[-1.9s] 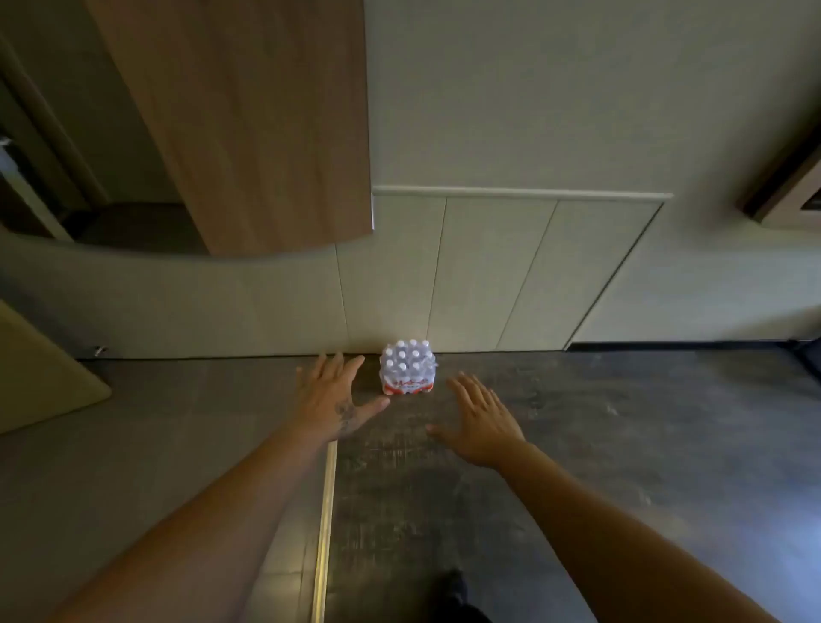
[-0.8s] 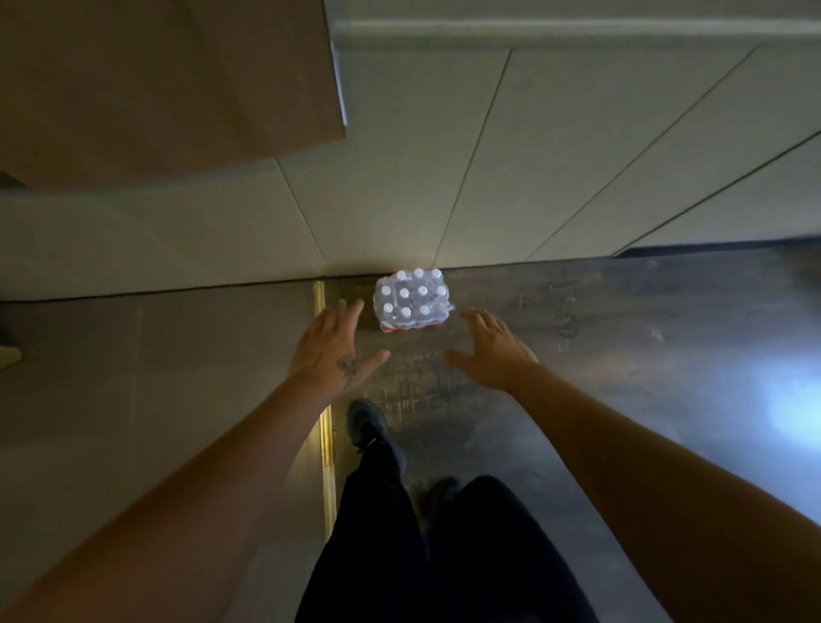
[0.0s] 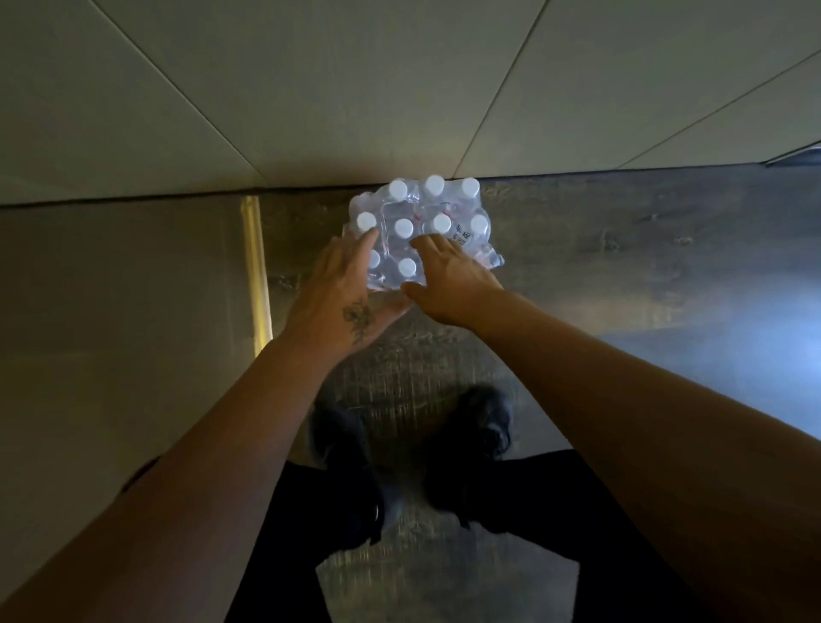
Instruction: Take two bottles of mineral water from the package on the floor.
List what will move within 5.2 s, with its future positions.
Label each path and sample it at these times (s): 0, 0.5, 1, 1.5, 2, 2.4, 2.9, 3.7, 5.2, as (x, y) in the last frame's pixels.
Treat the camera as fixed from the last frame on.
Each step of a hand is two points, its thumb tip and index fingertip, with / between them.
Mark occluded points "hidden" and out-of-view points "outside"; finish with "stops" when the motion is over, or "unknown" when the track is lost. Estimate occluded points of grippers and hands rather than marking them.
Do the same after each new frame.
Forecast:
clear water bottle with red and white label: (404, 236) (403, 231) (402, 226) (416, 154) (405, 136) (407, 138) (396, 130) (387, 113) (400, 144)
clear water bottle with red and white label: (440, 227) (440, 227) (440, 227) (440, 227) (440, 227) (440, 227) (431, 216) (439, 150) (478, 143)
left hand: (420, 301)/(376, 229) (400, 270)/(399, 185) (400, 269)/(401, 179) (436, 214)/(409, 159) (431, 205)/(400, 149) (432, 208)/(403, 154) (411, 204)/(381, 150) (420, 186)/(385, 133) (445, 196)/(411, 149)
right hand: (406, 285)/(416, 242) (406, 243)/(398, 212) (405, 231)/(400, 204) (414, 111)/(426, 72) (445, 157)/(439, 172) (434, 240)/(426, 208) (437, 205)/(441, 172) (431, 125)/(442, 79) (450, 203)/(453, 174)

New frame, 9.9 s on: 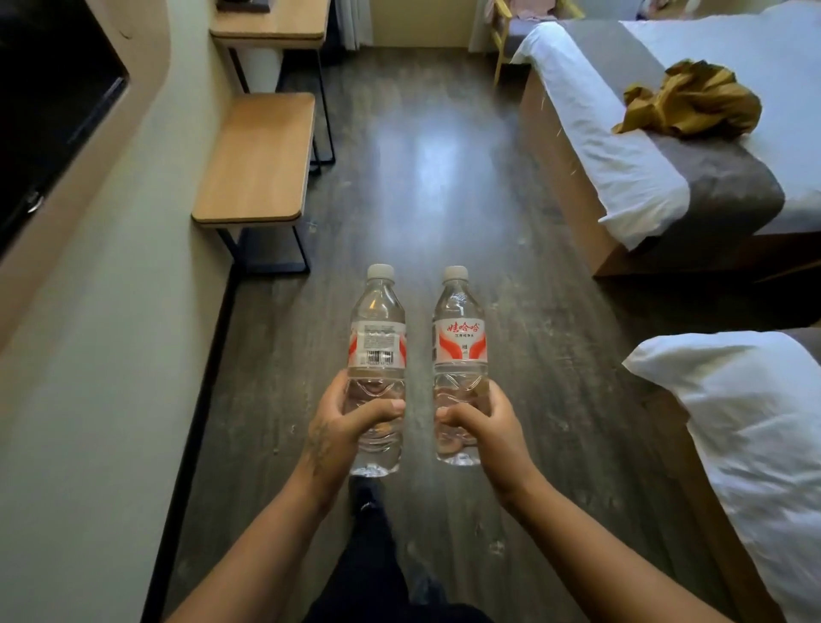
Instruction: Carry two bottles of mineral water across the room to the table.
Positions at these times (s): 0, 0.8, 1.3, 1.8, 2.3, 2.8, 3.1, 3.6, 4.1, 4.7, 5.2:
clear water bottle with red and white label: (377, 371) (373, 129) (391, 58) (382, 15) outside outside outside outside outside outside outside
clear water bottle with red and white label: (459, 365) (429, 140) (441, 62) (422, 24) outside outside outside outside outside outside outside
left hand: (401, 408)/(387, 369) (385, 134)/(380, 140) (404, 59)/(395, 73) (392, 15)/(387, 27) outside outside outside outside outside outside outside
right hand: (440, 416)/(446, 383) (412, 160)/(420, 157) (431, 69)/(434, 83) (413, 29)/(417, 44) outside/(404, 4) outside outside outside outside outside outside

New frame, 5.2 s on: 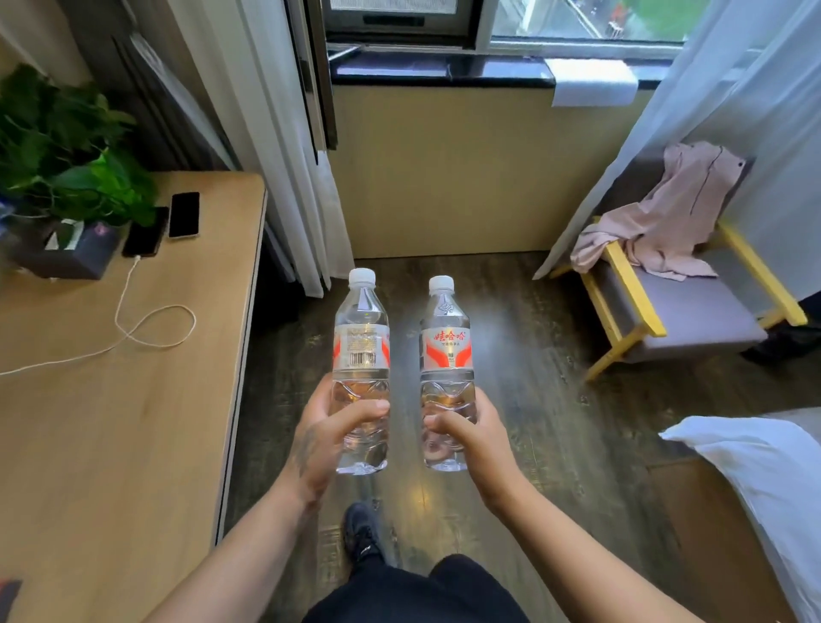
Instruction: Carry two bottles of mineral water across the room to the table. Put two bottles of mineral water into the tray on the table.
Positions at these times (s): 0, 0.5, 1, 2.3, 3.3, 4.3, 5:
clear water bottle with red and white label: (362, 371) (365, 327) (232, 402) outside outside outside outside
clear water bottle with red and white label: (446, 372) (453, 320) (310, 350) outside outside outside outside
left hand: (383, 409)/(373, 370) (389, 357)/(378, 333) (271, 421)/(251, 399) outside outside outside outside
right hand: (427, 421)/(434, 397) (441, 358)/(442, 342) (320, 397)/(318, 374) outside outside outside outside

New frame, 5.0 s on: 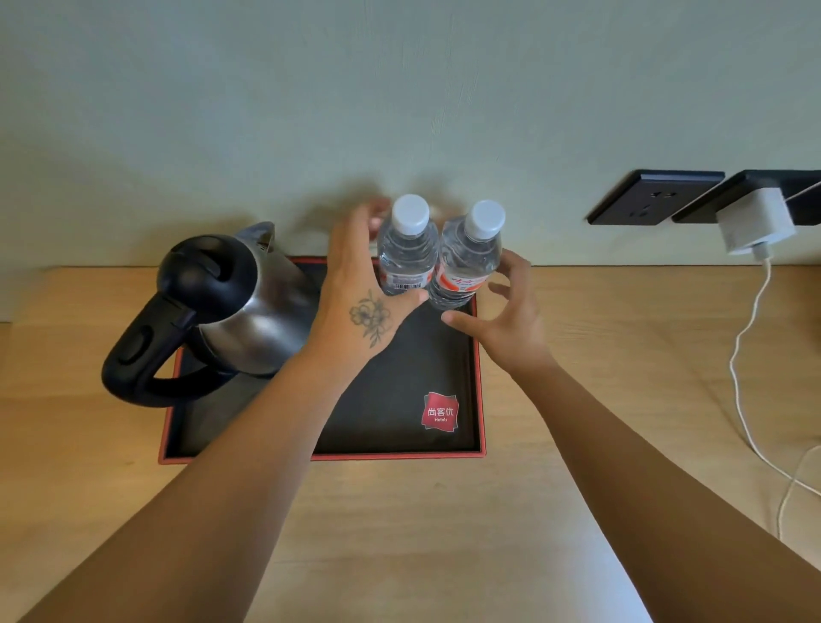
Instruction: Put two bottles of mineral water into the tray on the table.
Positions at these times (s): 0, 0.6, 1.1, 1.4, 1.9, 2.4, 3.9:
clear water bottle with red and white label: (407, 254) (407, 266) stops
left hand: (427, 296)/(386, 218) (410, 223)/(420, 198) (438, 226)/(399, 211) (434, 228)/(404, 203) (424, 251)/(399, 222) (412, 236)/(424, 194) (445, 216)/(424, 213)
right hand: (443, 316)/(487, 254) (464, 238)/(472, 216) (461, 242)/(468, 215) stops

